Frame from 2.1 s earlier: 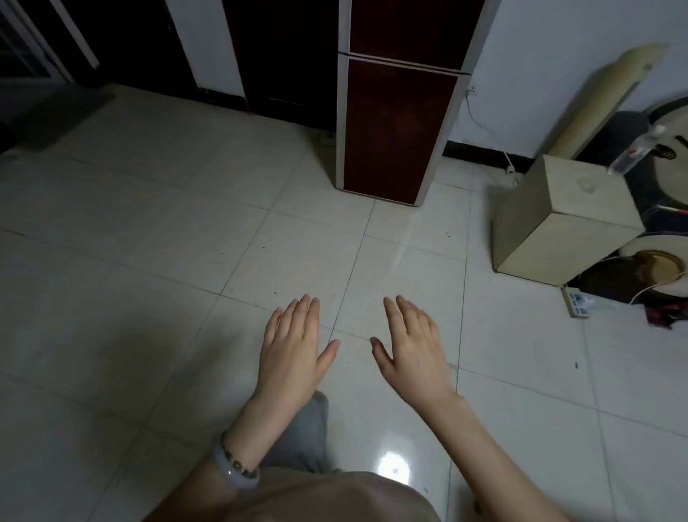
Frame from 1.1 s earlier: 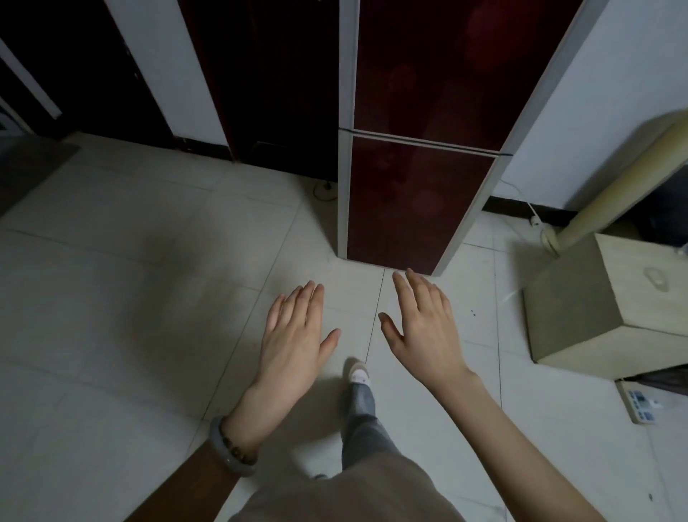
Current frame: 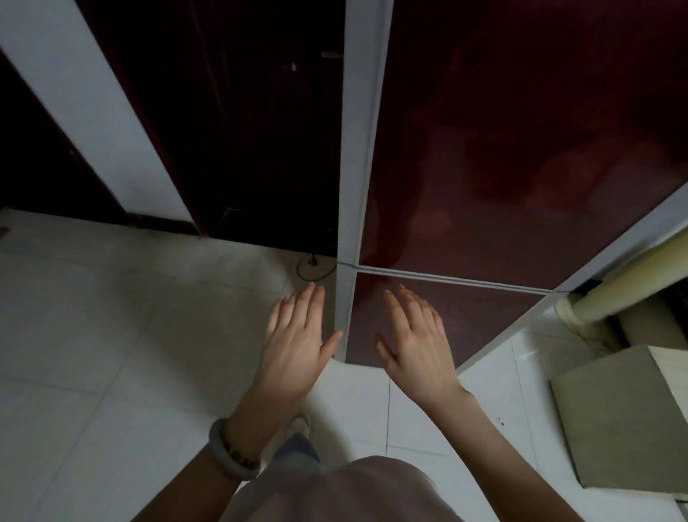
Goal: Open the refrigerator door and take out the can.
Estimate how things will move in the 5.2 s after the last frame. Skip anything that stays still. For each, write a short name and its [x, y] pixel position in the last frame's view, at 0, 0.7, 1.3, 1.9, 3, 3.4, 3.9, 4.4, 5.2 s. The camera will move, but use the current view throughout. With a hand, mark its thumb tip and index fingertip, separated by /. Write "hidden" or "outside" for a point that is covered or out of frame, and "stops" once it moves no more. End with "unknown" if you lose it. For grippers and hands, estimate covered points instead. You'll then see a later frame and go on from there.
dark red upper refrigerator door: [511, 135] [511, 135] [511, 135] [567, 75] outside outside outside outside outside
left hand: [336, 329]/[314, 295] [317, 226]/[306, 193] [356, 133]/[350, 108] [360, 138]/[352, 124] outside/[612, 478] outside outside outside outside
right hand: [380, 331]/[392, 295] [354, 234]/[370, 192] [382, 162]/[384, 106] [376, 181]/[376, 115] [523, 443]/outside outside outside outside outside

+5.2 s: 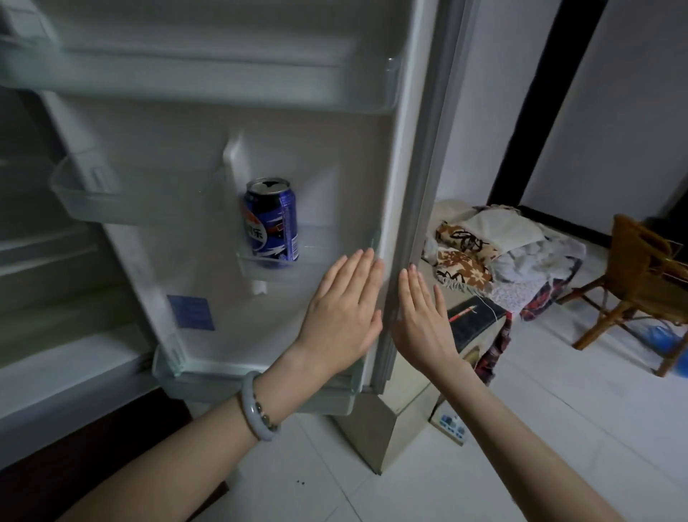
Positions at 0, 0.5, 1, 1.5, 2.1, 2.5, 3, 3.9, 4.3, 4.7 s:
blue soda can: [271, 222] [271, 222] [271, 222] [271, 222] [285, 221] [285, 204] [281, 246] [285, 345] [311, 353] [316, 335]
left hand: [377, 306]/[372, 258] [379, 284]/[375, 240] [380, 287]/[375, 243] [276, 206]/[230, 171] [306, 209]/[263, 192] [305, 194]/[261, 161] [288, 259]/[248, 205] [383, 385]/[320, 334] [464, 392]/[393, 348] [492, 367]/[420, 320]
right hand: [399, 310]/[406, 268] [405, 300]/[402, 258] [408, 299]/[406, 266] [336, 211]/[325, 176] [320, 236]/[298, 230] [321, 223]/[291, 205] [316, 288]/[281, 255] [405, 395]/[354, 364] [464, 393]/[417, 365] [454, 334]/[431, 289]

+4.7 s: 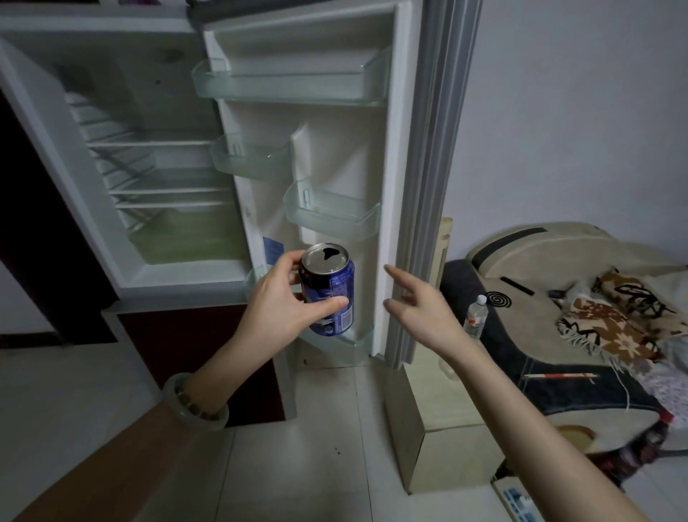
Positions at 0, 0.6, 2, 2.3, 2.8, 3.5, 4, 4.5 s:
dark red upper refrigerator door: [328, 178] [332, 177] [225, 238] [173, 225] [97, 199] [59, 181] [69, 162] [93, 153]
blue soda can: [328, 290] [292, 285] [138, 373] [30, 396] outside outside outside outside
left hand: [350, 303]/[318, 255] [309, 297]/[281, 253] [160, 385]/[112, 343] [49, 405]/outside outside outside outside outside
right hand: [386, 300]/[386, 260] [418, 269]/[437, 232] [288, 353]/[247, 318] [194, 366]/[141, 333] [21, 347]/outside outside [10, 249]/outside [44, 231]/[26, 201]

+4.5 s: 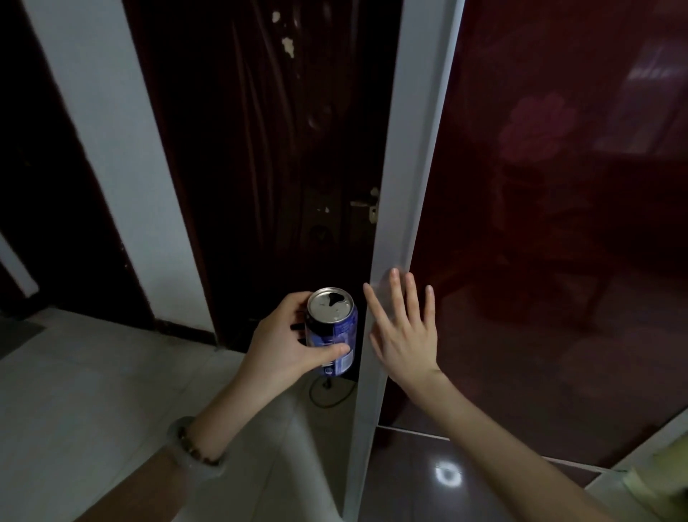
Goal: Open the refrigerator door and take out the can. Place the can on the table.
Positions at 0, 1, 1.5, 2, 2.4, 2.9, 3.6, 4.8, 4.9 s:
dark red upper refrigerator door: [537, 231] outside stops
blue soda can: [331, 330] [390, 347] outside hidden hidden hidden hidden hidden hidden
left hand: [347, 352]/[323, 300] [395, 376]/[398, 319] outside unknown
right hand: [378, 326]/[373, 281] [410, 402]/[399, 383] outside unknown

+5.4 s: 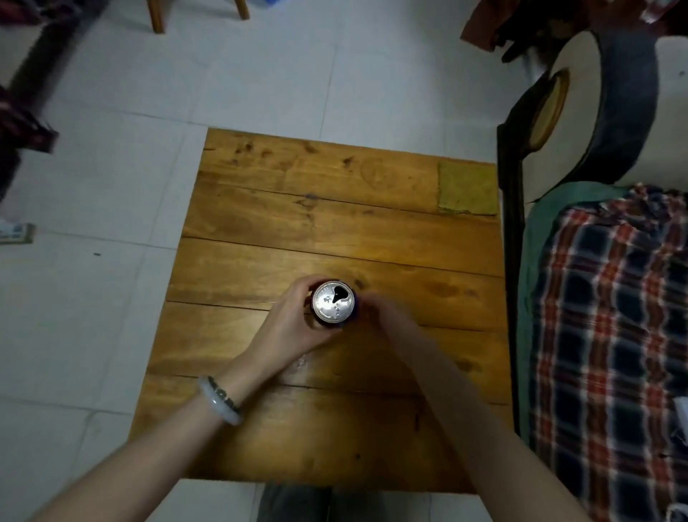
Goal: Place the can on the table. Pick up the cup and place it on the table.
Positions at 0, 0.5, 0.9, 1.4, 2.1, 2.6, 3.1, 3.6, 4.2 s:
left hand: [345, 333]/[331, 278] [331, 325]/[320, 284] [320, 332]/[299, 272] [180, 368]/[104, 291] unknown
right hand: [356, 299]/[347, 304] [349, 311]/[333, 308] [351, 314]/[342, 307] [254, 320]/[235, 245] unknown

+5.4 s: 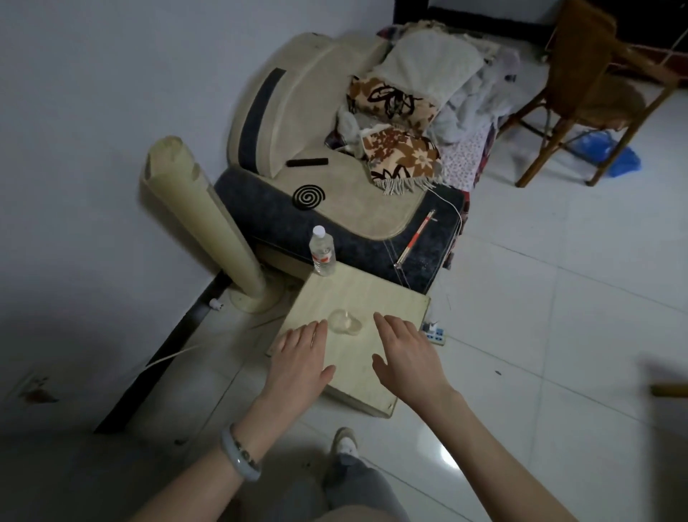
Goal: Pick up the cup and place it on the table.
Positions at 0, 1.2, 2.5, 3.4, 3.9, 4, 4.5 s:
clear cup with handle: [344, 322] [344, 322] [371, 286] outside outside outside hidden
left hand: [337, 364]/[324, 317] [344, 336]/[342, 310] [366, 310]/[371, 264] outside outside outside unknown
right hand: [379, 366]/[379, 322] [364, 338]/[372, 325] [386, 324]/[383, 291] outside outside outside unknown

